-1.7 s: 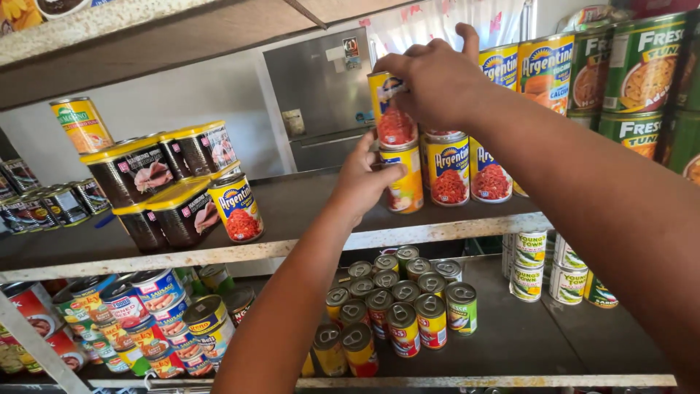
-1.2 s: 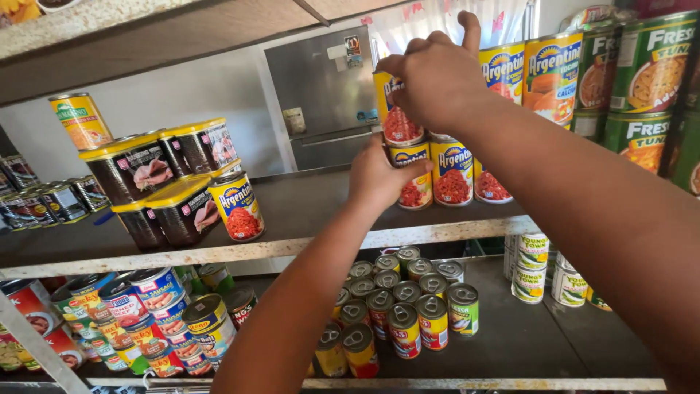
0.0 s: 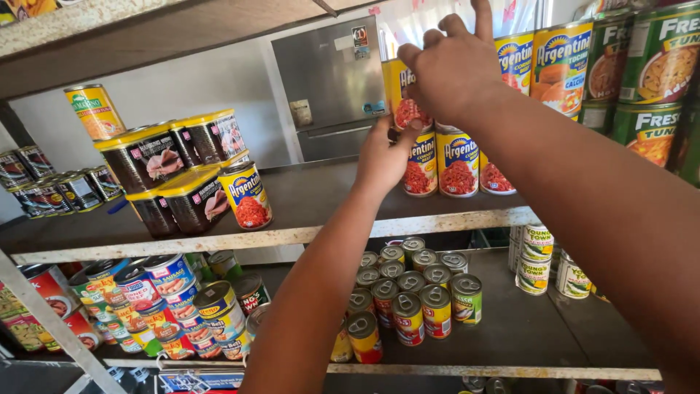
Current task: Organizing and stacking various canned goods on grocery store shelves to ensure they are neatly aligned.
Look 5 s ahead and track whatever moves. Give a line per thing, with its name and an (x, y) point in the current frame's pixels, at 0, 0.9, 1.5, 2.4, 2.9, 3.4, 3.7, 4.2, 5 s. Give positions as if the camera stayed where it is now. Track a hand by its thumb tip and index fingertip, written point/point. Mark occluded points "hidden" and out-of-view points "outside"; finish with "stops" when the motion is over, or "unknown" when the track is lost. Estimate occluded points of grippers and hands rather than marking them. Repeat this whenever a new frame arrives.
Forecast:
yellow Argentina corned beef can: (246, 197) (246, 197) (252, 194) (433, 178) (436, 175) (437, 174) (441, 180) hidden hidden
left hand: (418, 121)/(401, 116) (374, 130)/(352, 112) (262, 192)/(238, 167) (453, 178)/(405, 142) (428, 182)/(411, 159) (435, 182)/(414, 160) (442, 186)/(413, 163) (521, 336)/(513, 318) outside
right hand: (411, 96)/(409, 58) (379, 118)/(369, 86) (399, 228)/(404, 216) (452, 197)/(465, 167) (456, 195)/(463, 161) (456, 193)/(466, 163) (461, 191)/(473, 169) (535, 329)/(537, 307) outside

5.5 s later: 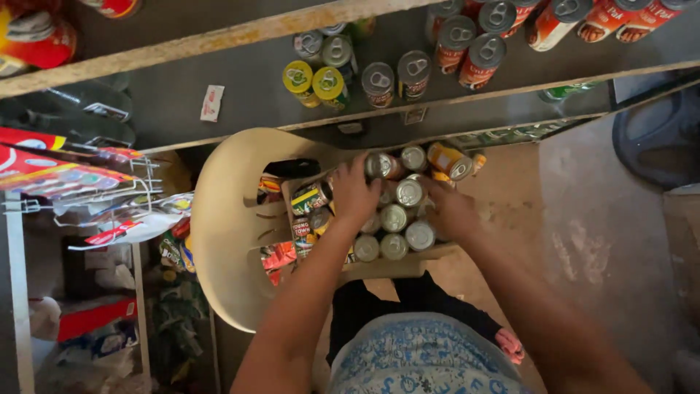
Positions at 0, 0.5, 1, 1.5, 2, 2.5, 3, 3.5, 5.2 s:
small orange-labelled can: (383, 166) (397, 168) (390, 168) (388, 160) (374, 166) hidden hidden hidden hidden
left hand: (378, 182)/(365, 152) (407, 173)/(395, 148) (386, 167)/(369, 147) (389, 143)/(377, 130) (330, 84)/(319, 49) (312, 90)/(310, 62) (308, 94)/(308, 66) (320, 65)/(299, 33) unknown
right hand: (430, 209)/(421, 176) (427, 214)/(427, 176) (426, 197)/(428, 163) (392, 184)/(400, 147) (390, 161)/(394, 151) (335, 79)/(341, 71) (317, 60)/(343, 25) (311, 45)/outside unknown

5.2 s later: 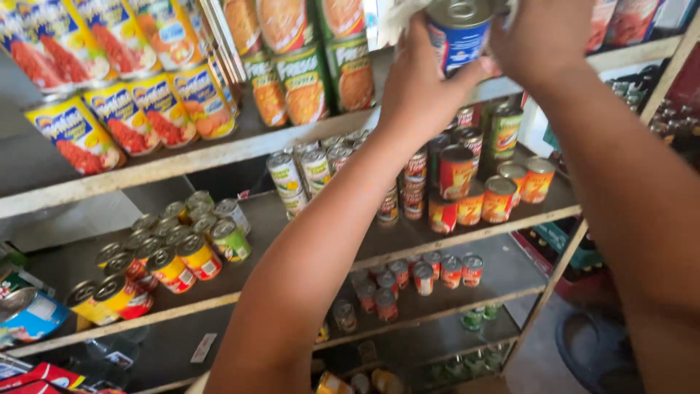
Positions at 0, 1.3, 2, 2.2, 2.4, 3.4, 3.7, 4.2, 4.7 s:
blue Purefoods corned beef can: (459, 35) (447, 17) (34, 135) outside outside outside outside outside outside
blue Purefoods corned beef can: hidden outside (134, 111) outside outside outside outside outside outside
left hand: (490, 63)/(432, 12) (474, 52)/outside (77, 155)/outside outside outside outside outside outside outside

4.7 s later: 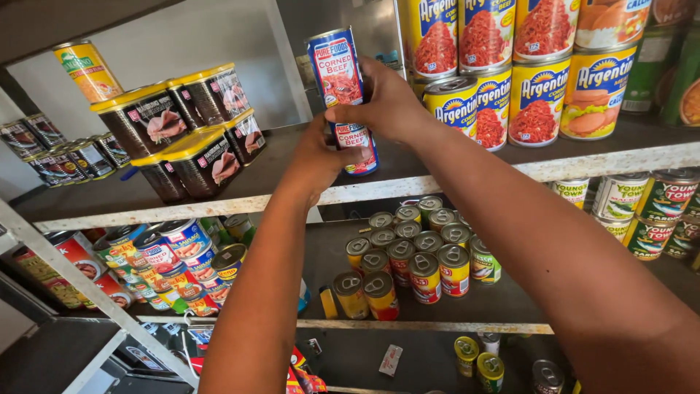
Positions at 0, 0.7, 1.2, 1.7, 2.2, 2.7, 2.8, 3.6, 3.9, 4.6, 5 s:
blue Purefoods corned beef can: (355, 143) (357, 138) (357, 125) (362, 110) (360, 109) (364, 113) (365, 112) (366, 109) (368, 110) (370, 104) (369, 99)
blue Purefoods corned beef can: (337, 74) (346, 67) (345, 62) (352, 51) (347, 49) (356, 55) (356, 53) (350, 50) (355, 51) (359, 48) (358, 44)
left hand: (364, 153)/(348, 114) (368, 147)/(359, 116) (369, 139)/(354, 109) (371, 121)/(364, 100) (369, 119)/(363, 94) (373, 121)/(367, 98) (374, 120)/(367, 94) (373, 70)/(367, 72) (373, 73)/(367, 70) (377, 76)/(373, 72) (377, 70)/(375, 63)
right hand: (330, 115)/(333, 71) (343, 131)/(385, 66) (350, 182)/(356, 176) (343, 170)/(363, 174) (335, 169)/(360, 180) stops

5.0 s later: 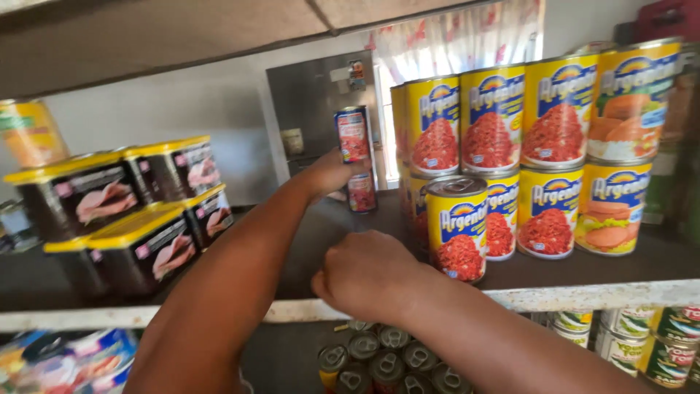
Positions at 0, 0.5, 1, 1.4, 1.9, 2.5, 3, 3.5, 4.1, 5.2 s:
blue Purefoods corned beef can: hidden hidden hidden hidden hidden hidden outside outside hidden (312, 254)
blue Purefoods corned beef can: hidden hidden hidden hidden hidden hidden outside outside hidden (420, 303)
left hand: (372, 163)/(368, 154) (373, 161)/(365, 153) (370, 167)/(360, 168) (334, 188)/(338, 197) (678, 289)/(678, 304) outside outside outside unknown
right hand: (321, 278)/(355, 292) (321, 275)/(355, 290) (324, 268)/(357, 285) (332, 249)/(348, 253) outside unknown

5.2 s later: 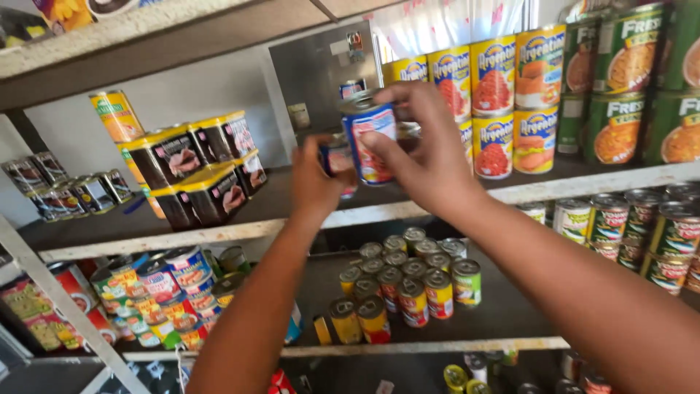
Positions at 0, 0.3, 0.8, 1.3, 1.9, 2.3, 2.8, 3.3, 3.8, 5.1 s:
blue Purefoods corned beef can: (338, 166) (347, 179) (342, 181) (341, 181) (345, 171) (348, 166) (354, 152) stops
blue Purefoods corned beef can: (372, 140) (327, 123) (329, 124) (328, 124) (335, 115) (340, 117) (348, 109) stops
left hand: (353, 175)/(328, 141) (363, 178)/(327, 143) (352, 179)/(335, 153) (349, 178)/(339, 154) (355, 170)/(346, 150) (356, 166)/(353, 150) (362, 157)/(358, 143) (362, 156)/(360, 144) (359, 123)/(342, 127) (365, 133)/(348, 136)
right hand: (367, 140)/(382, 100) (320, 115)/(336, 83) (327, 124)/(345, 88) (329, 150)/(342, 113) (335, 149)/(351, 137) (353, 162)/(368, 160) (359, 178)/(359, 177) (359, 180)/(358, 177) (358, 182)/(359, 178) (355, 190)/(355, 184)

